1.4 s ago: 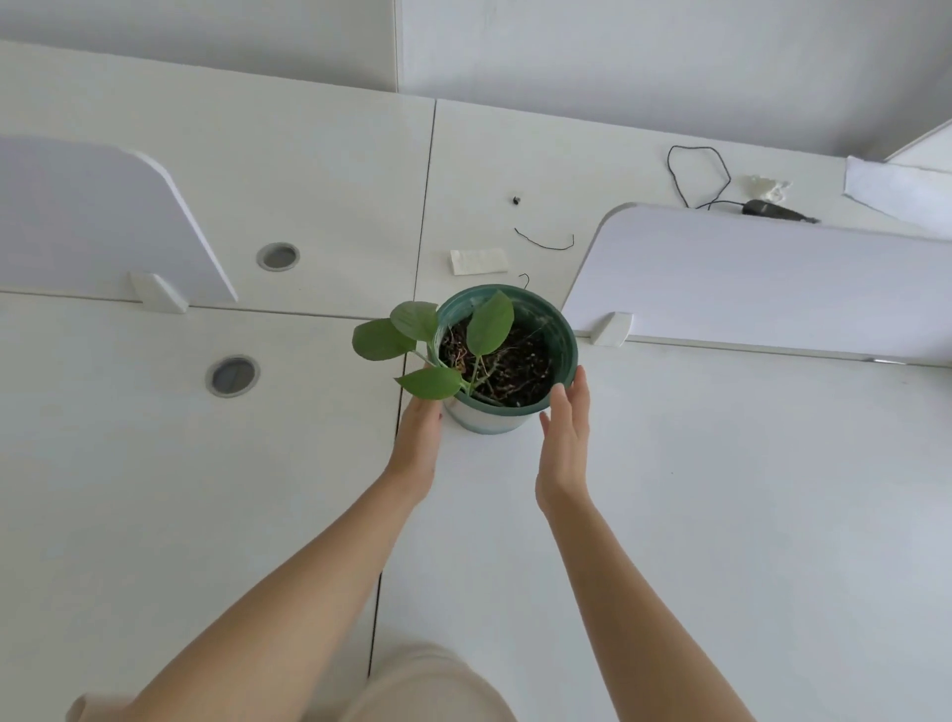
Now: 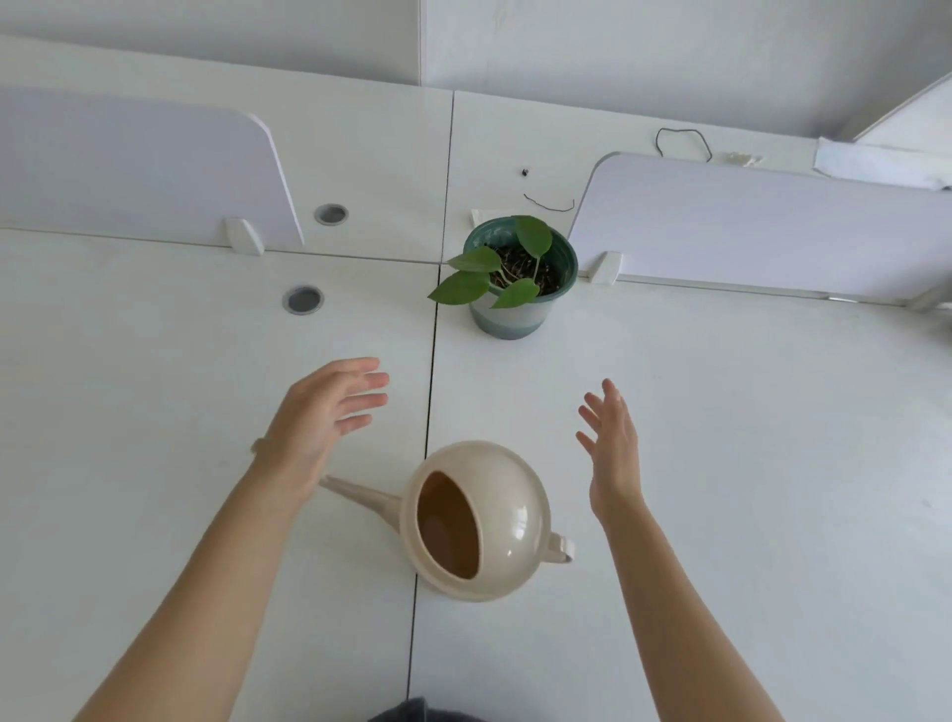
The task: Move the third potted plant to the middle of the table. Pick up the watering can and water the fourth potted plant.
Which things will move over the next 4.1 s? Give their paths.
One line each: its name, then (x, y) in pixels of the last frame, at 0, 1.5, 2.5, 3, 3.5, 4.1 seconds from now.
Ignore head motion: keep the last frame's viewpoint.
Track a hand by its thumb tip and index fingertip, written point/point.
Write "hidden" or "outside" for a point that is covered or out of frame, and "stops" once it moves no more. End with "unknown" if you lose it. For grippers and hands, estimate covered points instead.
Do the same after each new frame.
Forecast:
cream watering can: (474, 521) (463, 517) outside outside outside outside
left hand: (367, 372)/(388, 363) (290, 564)/(303, 540) unknown
right hand: (607, 389)/(600, 377) (528, 506)/(524, 527) outside outside outside outside

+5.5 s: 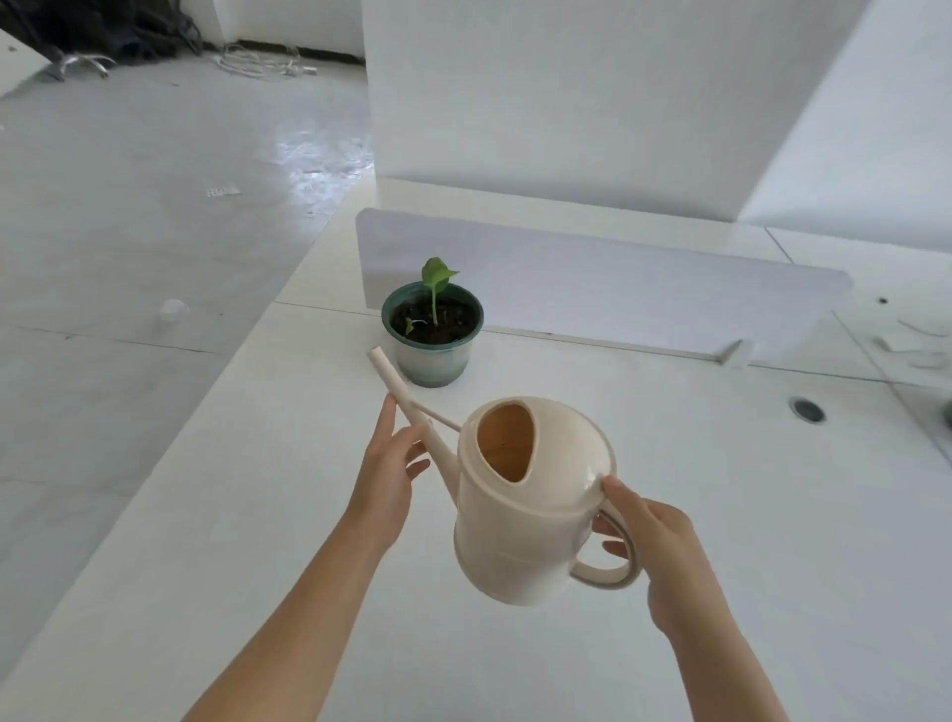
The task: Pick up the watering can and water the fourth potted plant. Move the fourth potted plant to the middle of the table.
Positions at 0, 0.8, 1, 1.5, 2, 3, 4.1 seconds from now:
cream watering can: (530, 494) (530, 439) (550, 432) (549, 425) (496, 421) (406, 531) (408, 533)
left hand: (428, 424)/(404, 380) (460, 370)/(460, 358) (481, 363)/(482, 355) (479, 355)/(482, 352) (422, 347)/(422, 332) (266, 500)/(269, 478) (367, 316)/(365, 313)
right hand: (596, 477)/(577, 520) (551, 412)/(544, 431) (568, 401)/(555, 413) (559, 397)/(548, 413) (508, 414)/(503, 437) (457, 544)/(446, 546) (473, 339)/(486, 325)

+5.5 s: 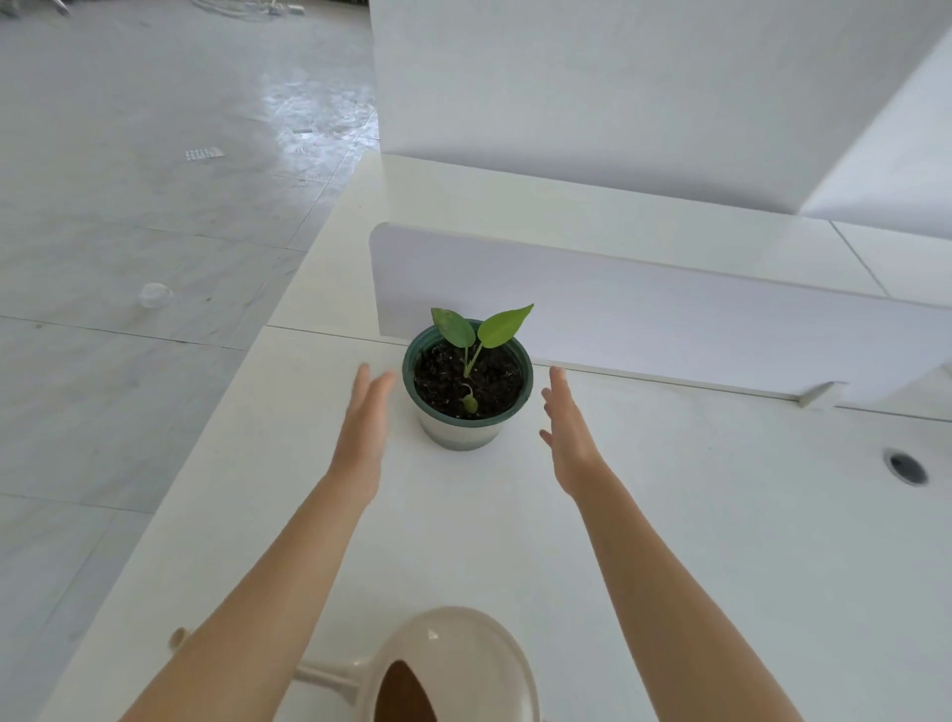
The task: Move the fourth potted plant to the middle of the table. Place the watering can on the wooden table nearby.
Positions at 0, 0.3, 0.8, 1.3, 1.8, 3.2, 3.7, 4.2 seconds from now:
cream watering can: (451, 676) (451, 676) (451, 676) (456, 676) outside hidden hidden hidden
left hand: (391, 372)/(367, 357) (290, 508)/(319, 490) (213, 717)/(249, 694) (245, 677)/(266, 636) (275, 674)/(304, 606) unknown
right hand: (559, 370)/(552, 367) (586, 493)/(553, 477) (545, 716)/(534, 667) outside/(529, 693) outside unknown

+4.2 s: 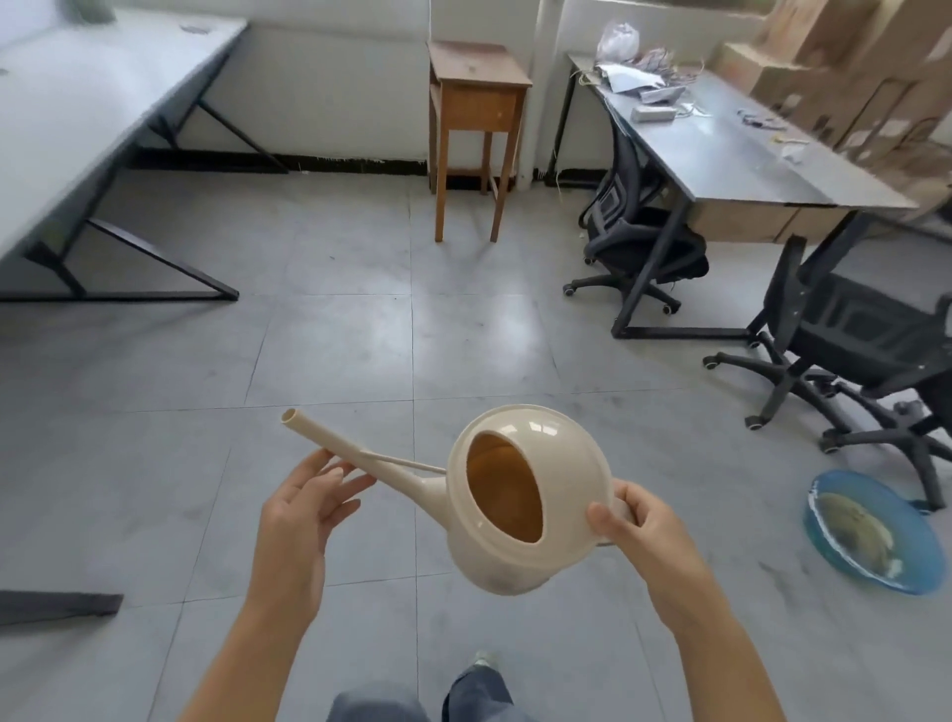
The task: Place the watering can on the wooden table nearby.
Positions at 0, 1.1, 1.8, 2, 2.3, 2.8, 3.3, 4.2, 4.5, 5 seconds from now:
cream watering can: (527, 497) (573, 207) (551, 129) (540, 108) (530, 83) (517, 50) (512, 51) (493, 48) (486, 37) (478, 39)
left hand: (334, 470)/(355, 436) (490, 175)/(500, 164) (502, 96)/(500, 93) (486, 84)/(485, 80) (479, 55)/(480, 49) (474, 27)/(474, 25) (470, 29)/(471, 32) (451, 26)/(457, 23) (449, 17)/(454, 14) (447, 13)/(448, 14)
right hand: (581, 539)/(575, 498) (606, 161)/(597, 205) (573, 101)/(568, 126) (562, 71)/(555, 104) (545, 53)/(545, 78) (533, 16)/(529, 47) (523, 21)/(523, 42) (499, 25)/(502, 40) (496, 1)/(495, 32) (487, 9)/(489, 30)

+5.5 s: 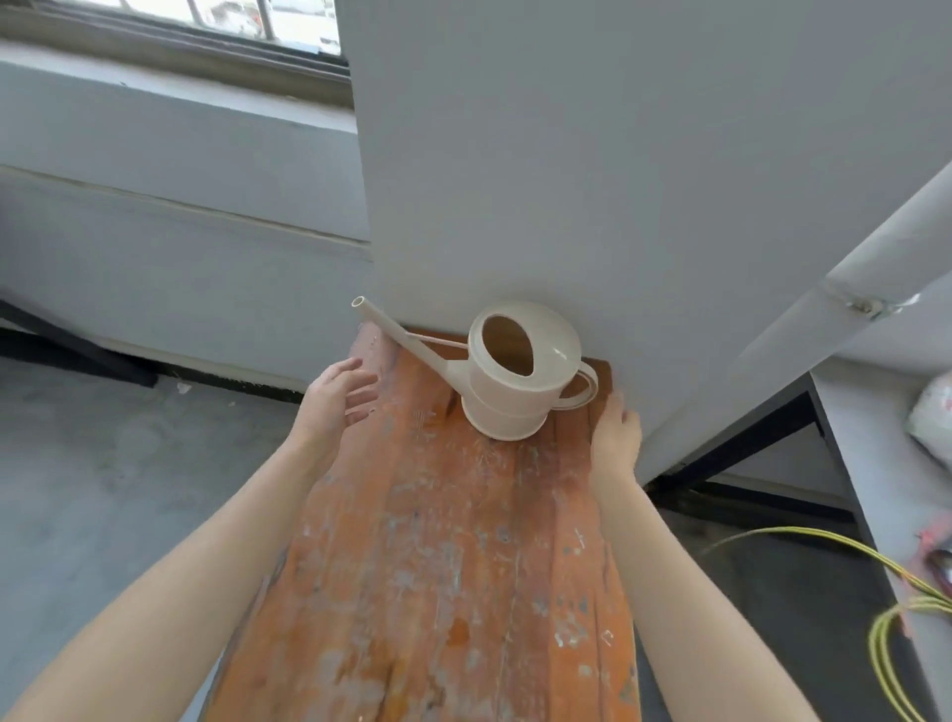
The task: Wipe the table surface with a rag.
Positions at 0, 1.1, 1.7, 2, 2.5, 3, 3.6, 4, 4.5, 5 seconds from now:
left hand: (362, 373)/(365, 355) outside unknown
right hand: (612, 393)/(608, 400) outside outside outside outside outside outside outside outside outside

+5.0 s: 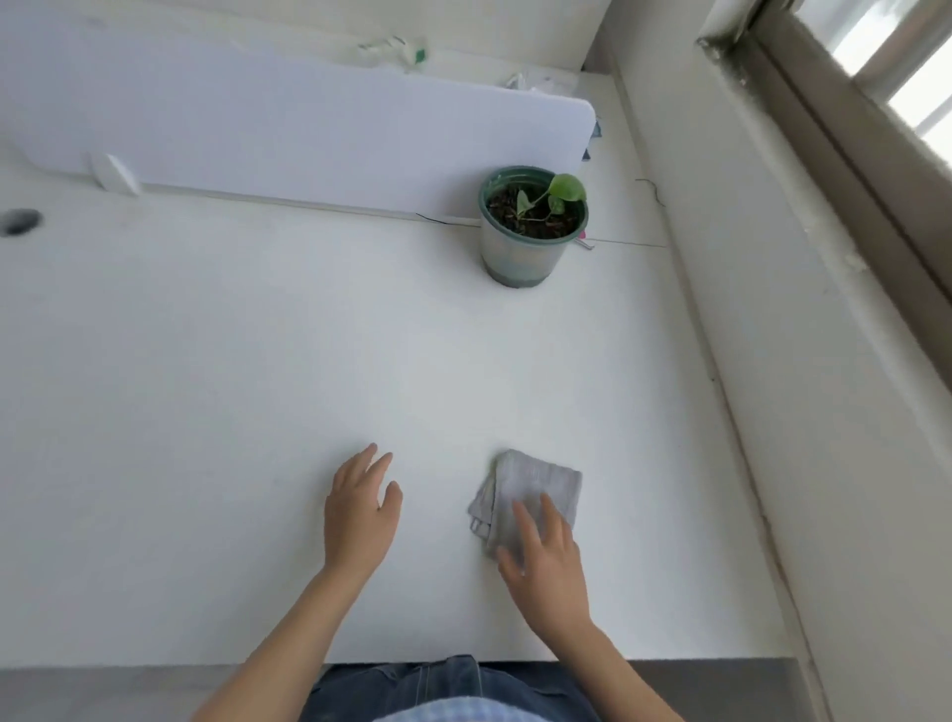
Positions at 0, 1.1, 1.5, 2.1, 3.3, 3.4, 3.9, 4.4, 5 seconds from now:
gray rag: (527, 500) (500, 328) (437, 287) (620, 345) (522, 471) (522, 483) (518, 513) (496, 582) outside
left hand: (387, 481)/(385, 457) (418, 448)/(391, 417) (417, 447)/(389, 413) (418, 444)/(389, 412) (420, 447)/(403, 409) (420, 443)/(406, 411) (364, 524)/(366, 497) outside outside
right hand: (497, 571)/(511, 519) (482, 357)/(479, 344) (414, 310)/(408, 287) (577, 360)/(587, 349) (502, 520)/(499, 519) (499, 536)/(496, 537) (497, 568)/(520, 537) (509, 615)/(492, 581) outside

